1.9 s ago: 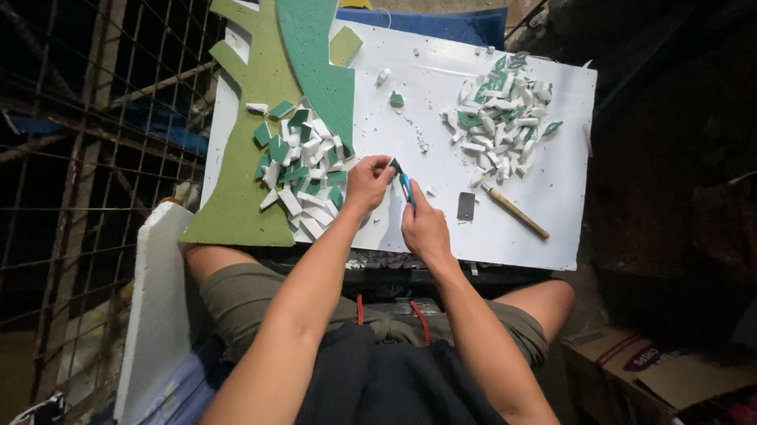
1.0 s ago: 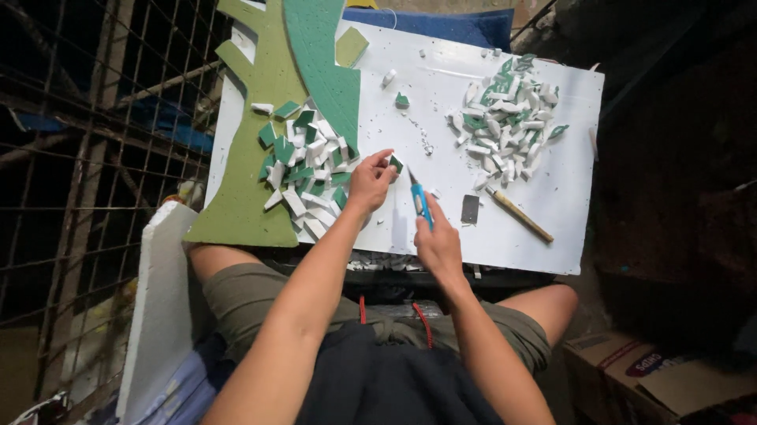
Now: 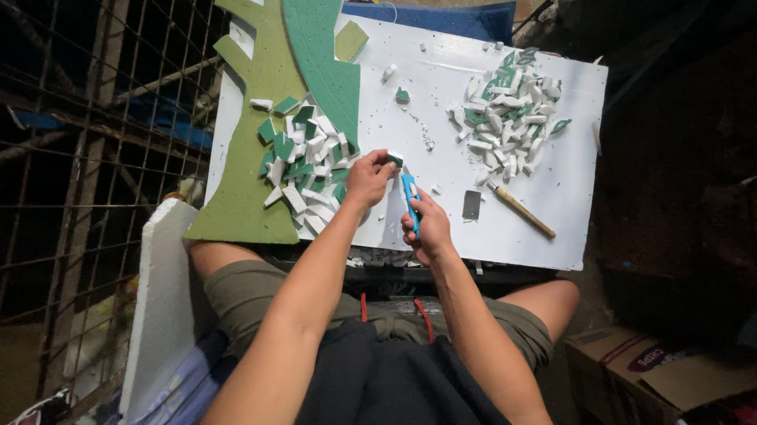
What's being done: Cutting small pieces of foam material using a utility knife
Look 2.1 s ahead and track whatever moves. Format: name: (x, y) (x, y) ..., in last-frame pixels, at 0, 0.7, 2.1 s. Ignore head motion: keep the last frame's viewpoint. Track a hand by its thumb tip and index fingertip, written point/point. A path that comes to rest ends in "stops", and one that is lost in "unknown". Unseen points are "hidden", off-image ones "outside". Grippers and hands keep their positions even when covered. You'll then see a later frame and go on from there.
blue utility knife: (410, 194) (410, 193) (437, 166)
right hand: (412, 199)/(413, 186) (411, 197)/(411, 184) (420, 181)/(424, 181)

